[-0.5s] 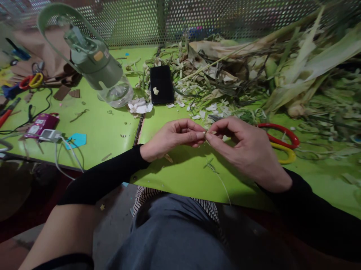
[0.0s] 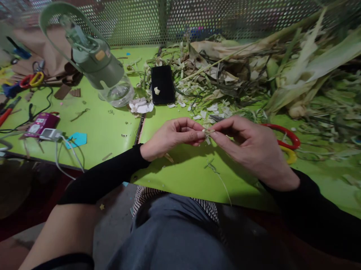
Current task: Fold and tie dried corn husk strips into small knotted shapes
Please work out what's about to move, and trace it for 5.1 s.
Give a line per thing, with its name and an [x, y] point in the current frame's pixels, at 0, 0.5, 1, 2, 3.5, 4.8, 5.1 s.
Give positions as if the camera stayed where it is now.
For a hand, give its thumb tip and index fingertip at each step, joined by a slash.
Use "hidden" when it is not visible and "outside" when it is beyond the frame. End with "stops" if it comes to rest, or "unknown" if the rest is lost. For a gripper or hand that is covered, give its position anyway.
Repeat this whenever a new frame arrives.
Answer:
left hand: [211, 133]/[202, 131] [215, 135]/[201, 133] [202, 128]/[194, 130] [207, 124]/[195, 127] [210, 132]/[199, 132] [214, 131]/[204, 125] [209, 137]/[202, 132]
right hand: [209, 133]/[208, 132] [205, 133]/[208, 134] [207, 133]/[206, 135] [209, 130]/[213, 125] [206, 128]/[207, 134] [210, 129]/[210, 133] [221, 121]/[214, 124]

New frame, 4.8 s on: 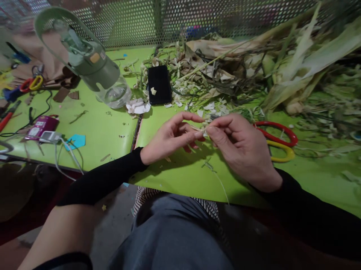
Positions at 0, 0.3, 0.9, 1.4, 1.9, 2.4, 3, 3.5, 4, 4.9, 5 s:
thin knotted corn husk strip: [204, 131] [207, 135] [200, 131] [199, 135] [199, 135] [198, 134] [199, 133] [197, 133] [198, 137] [200, 130] [200, 130]
left hand: [207, 130]/[199, 124] [203, 136]/[197, 131] [200, 137]/[194, 125] [196, 134]/[204, 131] [202, 133]/[195, 134] [210, 137]/[198, 137] [207, 131]/[201, 133] [201, 130]/[200, 128] [208, 128]/[197, 132] [200, 125]/[195, 130] [199, 125]/[194, 129]
right hand: [203, 128]/[205, 132] [214, 119]/[208, 123] [195, 135]/[199, 127] [199, 126]/[205, 127] [197, 134]/[195, 127] [199, 124]/[198, 131] [200, 125]/[200, 124] [201, 124]/[202, 130] [200, 127]/[201, 131] [202, 125]/[205, 129] [202, 126]/[205, 130]

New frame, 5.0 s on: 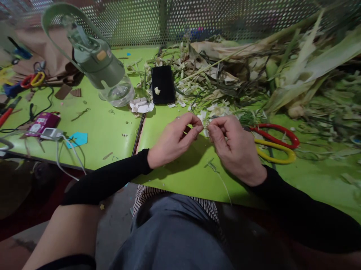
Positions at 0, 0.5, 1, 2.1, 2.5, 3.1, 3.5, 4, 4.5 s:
thin knotted corn husk strip: [205, 130] [204, 132] [205, 131] [203, 131] [204, 131] [205, 132] [202, 129] [190, 129] [188, 124]
left hand: [204, 125]/[198, 130] [206, 128]/[199, 129] [215, 132]/[199, 131] [207, 132]/[197, 138] [206, 132]/[197, 138] [208, 125]/[197, 138] [208, 129]/[195, 136] [182, 125]/[183, 126] [179, 125]/[186, 120]
right hand: [207, 126]/[209, 130] [205, 127]/[206, 129] [208, 125]/[208, 129] [203, 131]/[213, 144] [202, 128]/[215, 142] [210, 127]/[218, 143] [203, 121]/[210, 138] [199, 121]/[207, 126] [229, 135]/[234, 141]

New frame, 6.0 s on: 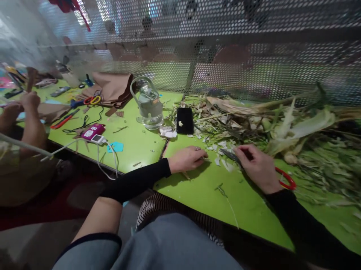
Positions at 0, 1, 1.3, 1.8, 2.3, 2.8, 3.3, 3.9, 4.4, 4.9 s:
wide pale corn husk strip: hidden hidden hidden hidden hidden hidden [322, 147] [295, 145] [259, 142] [241, 144]
left hand: [203, 160]/[205, 158] [230, 135]/[234, 130] [218, 107]/[224, 98] [234, 118]/[236, 111] [262, 122]/[262, 122] [295, 130]/[292, 130] [325, 148]/[320, 155] [316, 144]/[305, 147] [253, 138]/[247, 134] [240, 143]/[238, 146]
right hand: [234, 147]/[237, 152] [242, 150]/[242, 146] [240, 150]/[240, 147] [240, 151]/[239, 148] [251, 147]/[250, 143] [265, 139]/[265, 134] unknown

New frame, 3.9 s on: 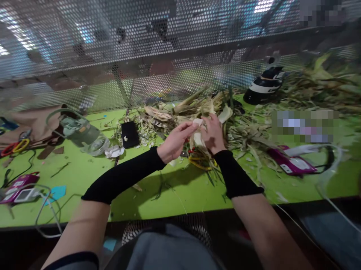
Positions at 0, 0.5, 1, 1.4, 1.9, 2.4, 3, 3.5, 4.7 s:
wide pale corn husk strip: [198, 126] [173, 133] [168, 138] [168, 150] [176, 150] [166, 144] [166, 145] [159, 139] [161, 139]
scissors with red and yellow handles: [193, 158] [193, 158] [193, 158] [193, 158] [193, 158] [191, 155] [193, 146] [192, 153] [188, 145]
left hand: [199, 123]/[195, 128] [168, 132]/[163, 131] [166, 138]/[166, 140] [171, 146]/[169, 152] [176, 157]/[174, 161] [164, 142]/[162, 148] [165, 144]/[162, 148] [159, 137]/[160, 142] [160, 142]/[159, 148]
right hand: [198, 126]/[200, 116] [177, 137]/[178, 139] [178, 141]/[177, 142] [167, 147]/[170, 141] [178, 131]/[180, 141] [195, 149]/[196, 148] [199, 144]/[194, 142] [201, 157]/[200, 154] [182, 151]/[196, 145]

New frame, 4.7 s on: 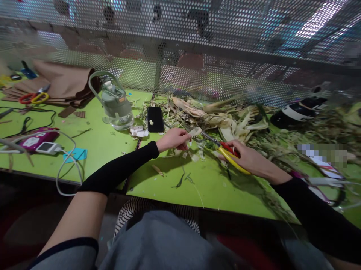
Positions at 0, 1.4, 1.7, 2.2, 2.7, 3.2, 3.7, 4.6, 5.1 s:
wide pale corn husk strip: [193, 134] [188, 132] [187, 132] [187, 133] [187, 135] [186, 135] [187, 133] [196, 134] [195, 136]
scissors with red and yellow handles: [222, 148] [212, 155] [208, 156] [207, 157] [208, 158] [209, 159] [221, 156] [227, 157] [227, 157]
left hand: [190, 137]/[189, 143] [191, 128]/[191, 133] [190, 126]/[190, 132] [189, 125]/[190, 130] [191, 130]/[191, 135] [188, 127]/[189, 132] [189, 126]/[187, 131] [191, 143]/[189, 145] [189, 143]/[187, 146]
right hand: [214, 152]/[223, 150] [208, 163]/[211, 156] [205, 165]/[209, 158] [203, 166]/[208, 161] unknown

